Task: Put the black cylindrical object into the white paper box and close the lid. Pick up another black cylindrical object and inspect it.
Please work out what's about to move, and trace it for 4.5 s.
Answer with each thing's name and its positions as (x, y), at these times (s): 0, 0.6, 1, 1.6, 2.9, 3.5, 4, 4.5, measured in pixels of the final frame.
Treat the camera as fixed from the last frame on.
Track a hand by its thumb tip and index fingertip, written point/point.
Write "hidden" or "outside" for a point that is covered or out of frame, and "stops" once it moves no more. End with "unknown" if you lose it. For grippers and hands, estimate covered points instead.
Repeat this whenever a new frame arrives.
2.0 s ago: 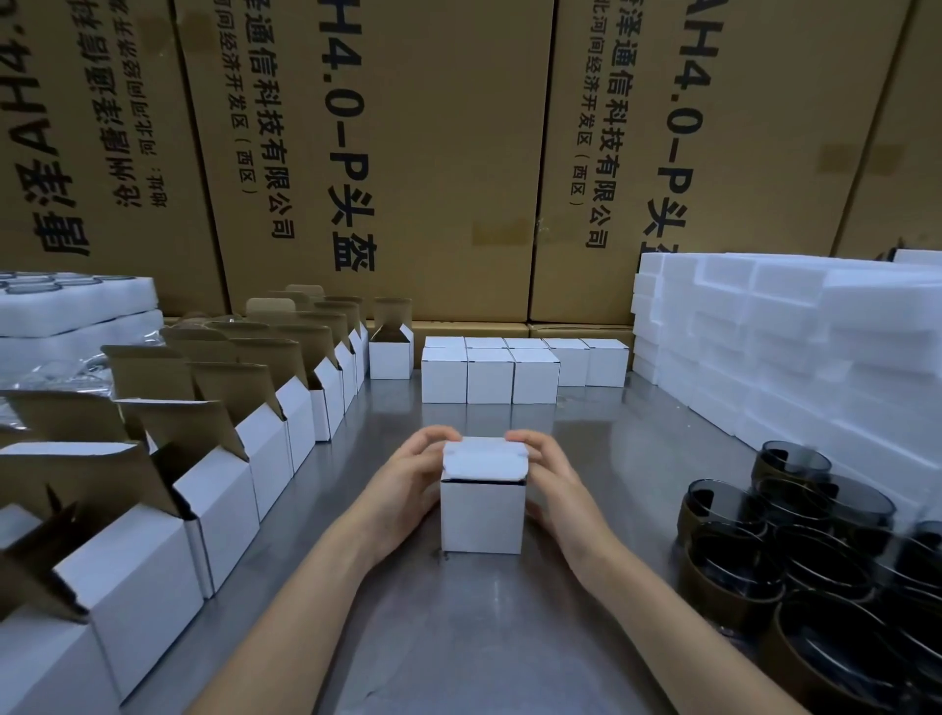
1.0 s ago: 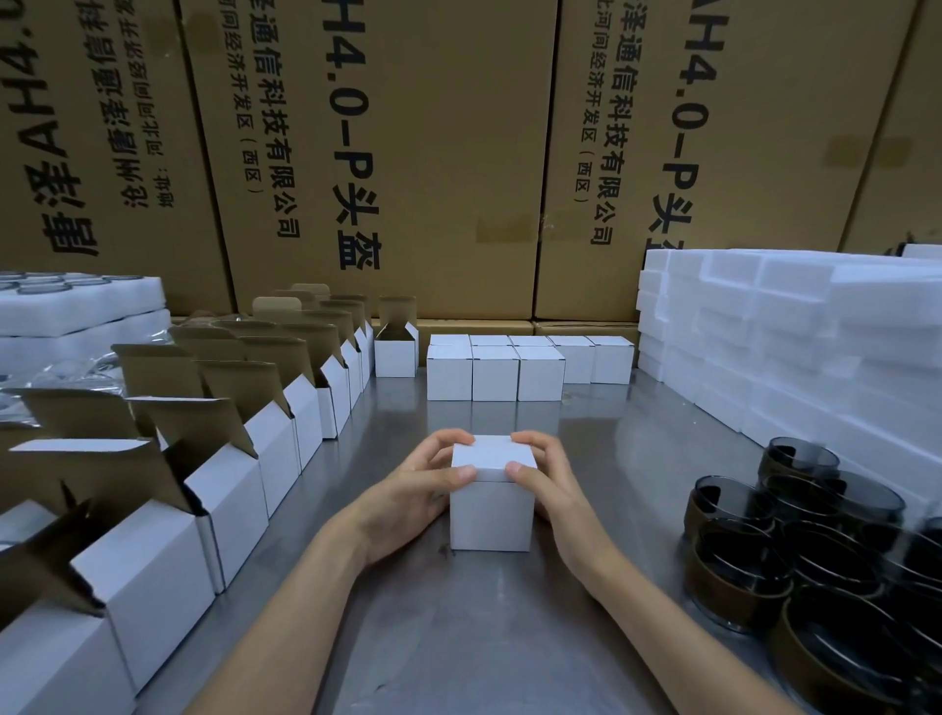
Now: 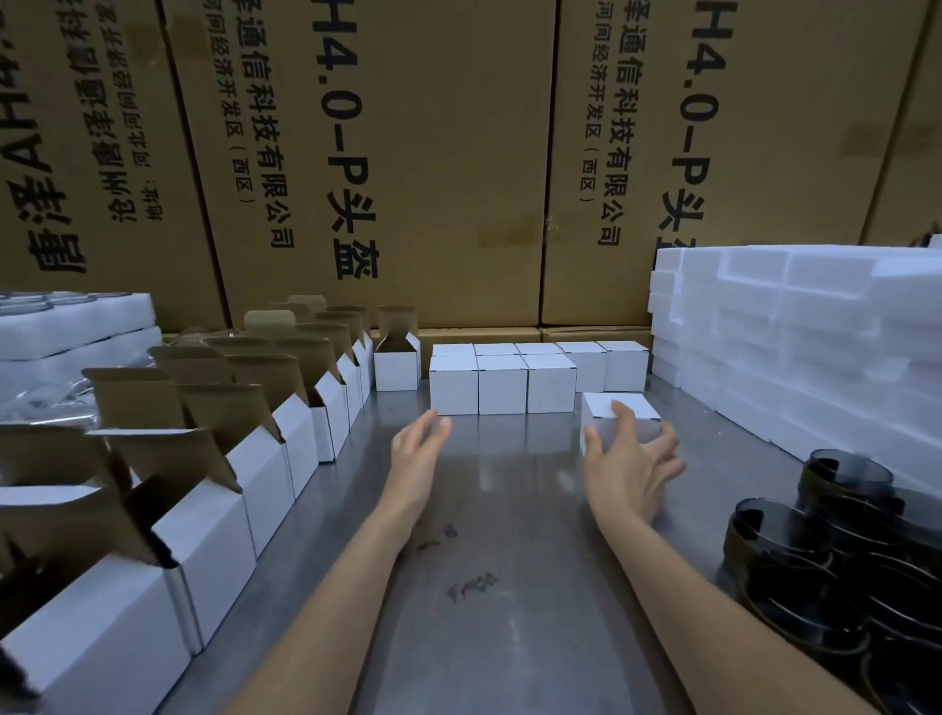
white paper box: (618, 425) (603, 388) (597, 384) (596, 383) (611, 398) stops
black glass cylinder with brown band: (776, 543) (776, 543) (776, 543) (776, 543) (673, 572) (568, 527) (538, 529) (525, 522)
left hand: (448, 414)/(440, 400) (453, 409)/(435, 383) (454, 408)/(436, 380) (454, 405)/(423, 369) (435, 542)/(464, 525) (487, 559)/(485, 515) (522, 580)/(498, 506) (533, 592)/(512, 494)
right hand: (594, 425)/(615, 403) (596, 375)/(620, 365) (594, 391)/(630, 367) (586, 394)/(629, 367) (651, 503)/(685, 479) (489, 502)/(502, 480) (509, 544)/(547, 488) (506, 577)/(523, 489)

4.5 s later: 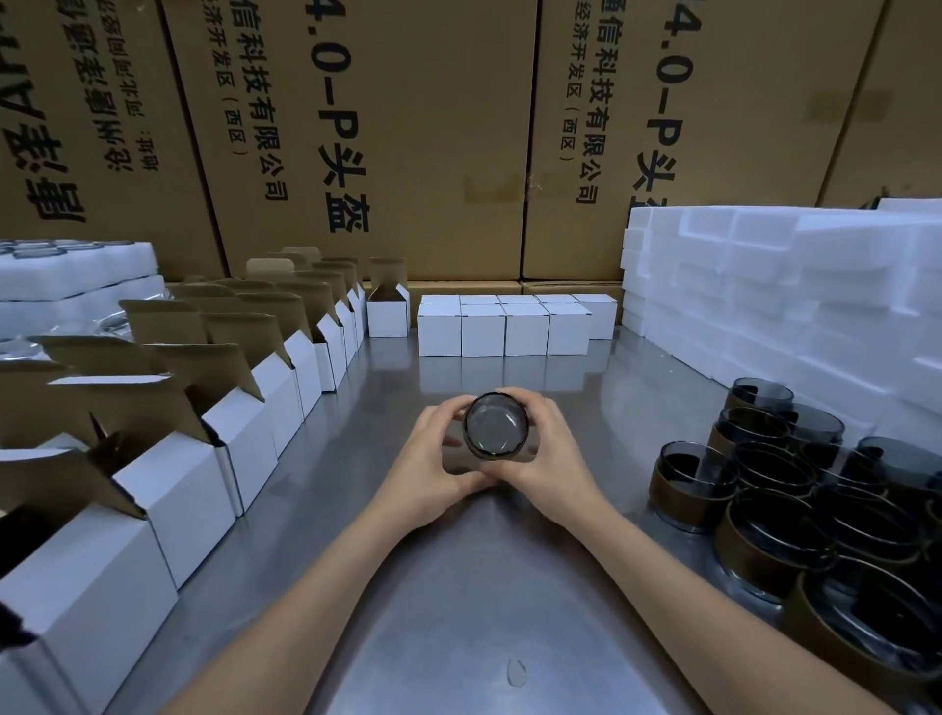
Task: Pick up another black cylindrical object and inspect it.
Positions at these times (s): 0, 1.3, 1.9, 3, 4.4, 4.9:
black glass cylinder with brown band: (496, 426) (485, 417) (483, 421) (485, 423) (488, 437) (488, 448)
left hand: (500, 474)/(485, 402) (482, 428)/(475, 408) (481, 457)/(466, 386) (492, 457)/(473, 387) (490, 464)/(483, 414) (484, 467)/(478, 443)
right hand: (479, 464)/(493, 396) (491, 419)/(484, 407) (480, 457)/(497, 393) (476, 455)/(502, 394) (496, 467)/(491, 410) (528, 470)/(495, 425)

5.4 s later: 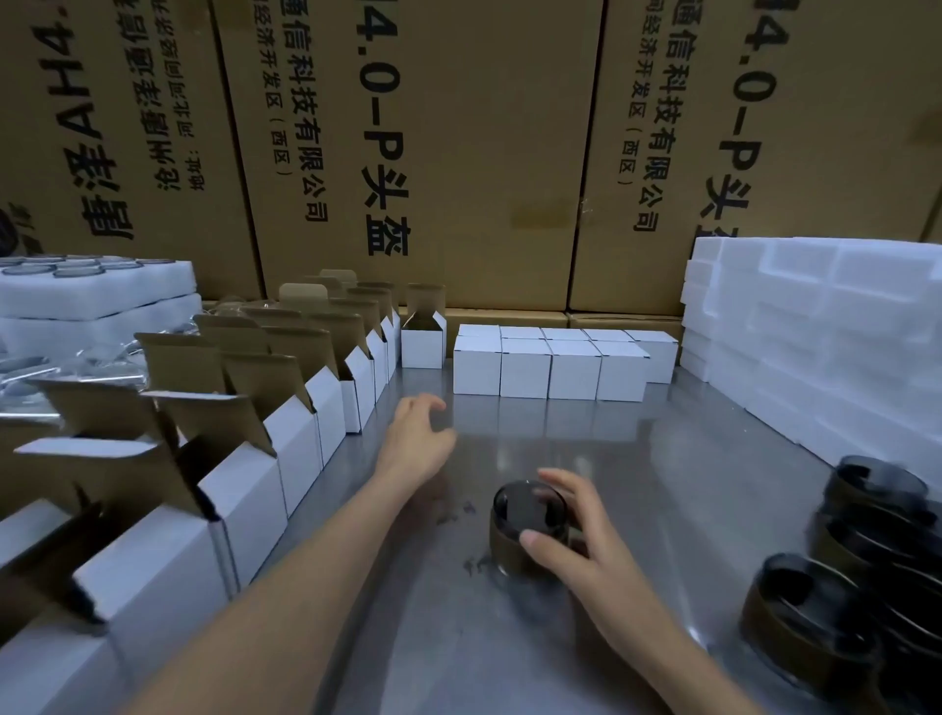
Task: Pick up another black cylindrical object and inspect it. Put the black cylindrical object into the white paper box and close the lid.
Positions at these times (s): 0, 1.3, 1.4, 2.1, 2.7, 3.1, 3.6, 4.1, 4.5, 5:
black glass cylinder with brown band: (528, 529) (524, 531) (524, 531) (534, 584) (534, 584) (534, 584) (534, 584) (532, 592) (533, 513) (549, 445)
white paper box: (422, 342) (428, 293) (429, 289) (517, 475) (538, 481) (532, 501) (529, 506) (523, 498) (525, 512) (541, 527)

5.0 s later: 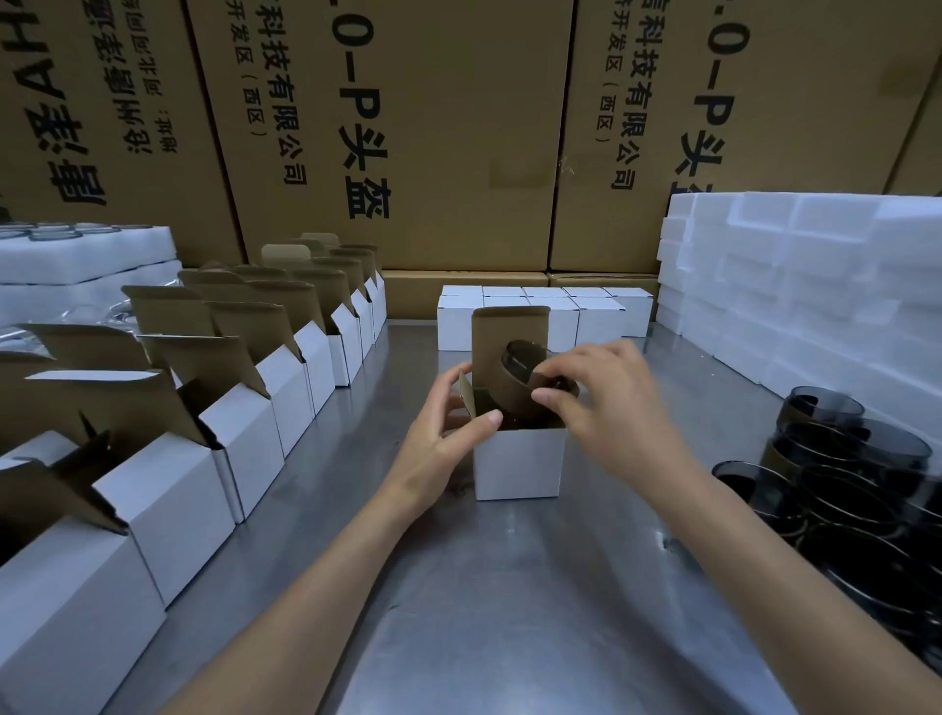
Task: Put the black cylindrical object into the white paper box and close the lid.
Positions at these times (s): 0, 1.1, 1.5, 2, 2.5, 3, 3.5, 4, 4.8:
white paper box: (517, 445) (519, 446) (514, 447) (514, 443) (585, 375) (656, 336) (642, 325) (640, 321) (657, 334)
left hand: (504, 415)/(487, 363) (481, 407)/(498, 401) (517, 401)/(503, 390) (508, 399)/(522, 390) (457, 345)/(475, 344) (460, 327)/(437, 313) (465, 328)/(462, 319) (462, 324)/(435, 309) (478, 437)/(494, 441)
right hand: (532, 383)/(528, 370) (554, 405)/(534, 393) (539, 403)/(532, 384) (531, 414)/(506, 414) (561, 378)/(582, 360) (634, 336)/(657, 319) (629, 320)/(668, 323) (636, 330)/(650, 333) (587, 433)/(571, 430)

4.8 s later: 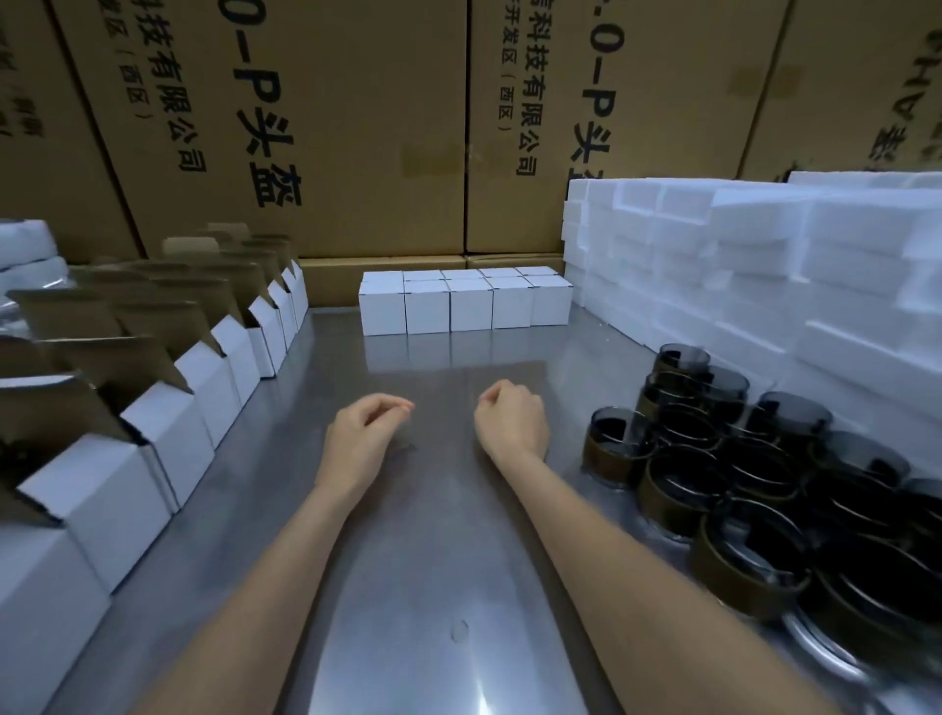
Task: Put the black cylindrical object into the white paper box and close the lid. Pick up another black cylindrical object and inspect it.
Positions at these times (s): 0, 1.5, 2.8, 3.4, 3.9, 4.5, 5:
black glass cylinder with brown band: (670, 397) (477, 419) (435, 448) (439, 440) (428, 432) stops
left hand: (402, 410)/(416, 412) (400, 448)/(405, 433) (432, 484)/(409, 426) (443, 456)/(420, 425) (429, 447)/(410, 404) (434, 470)/(416, 399) (438, 474)/(413, 407)
right hand: (499, 397)/(487, 397) (456, 407)/(459, 406) (432, 485)/(445, 416) (453, 407)/(434, 426) (435, 449)/(433, 418) (431, 476)/(442, 392) (422, 482)/(439, 396)

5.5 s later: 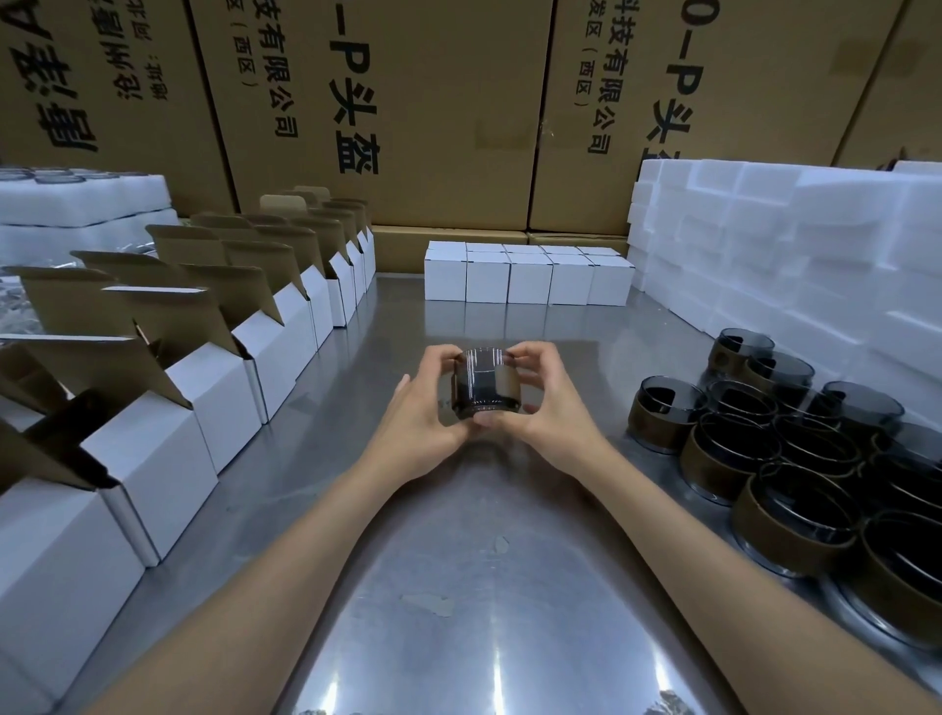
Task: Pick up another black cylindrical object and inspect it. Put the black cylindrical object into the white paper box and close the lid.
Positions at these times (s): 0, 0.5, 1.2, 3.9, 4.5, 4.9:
black glass cylinder with brown band: (486, 382) (487, 379) (484, 379) (483, 406) stops
white paper box: (50, 578) (50, 578) (50, 578) (409, 294) (437, 374) (442, 387)
left hand: (492, 420)/(468, 355) (485, 417)/(465, 351) (491, 417)/(472, 348) (410, 382)/(419, 350) (405, 335)/(376, 311) (428, 356)/(405, 322)
right hand: (473, 416)/(507, 352) (478, 413)/(512, 354) (475, 412)/(499, 345) (398, 311)/(498, 240) (423, 376)/(487, 306) (460, 353)/(488, 308)

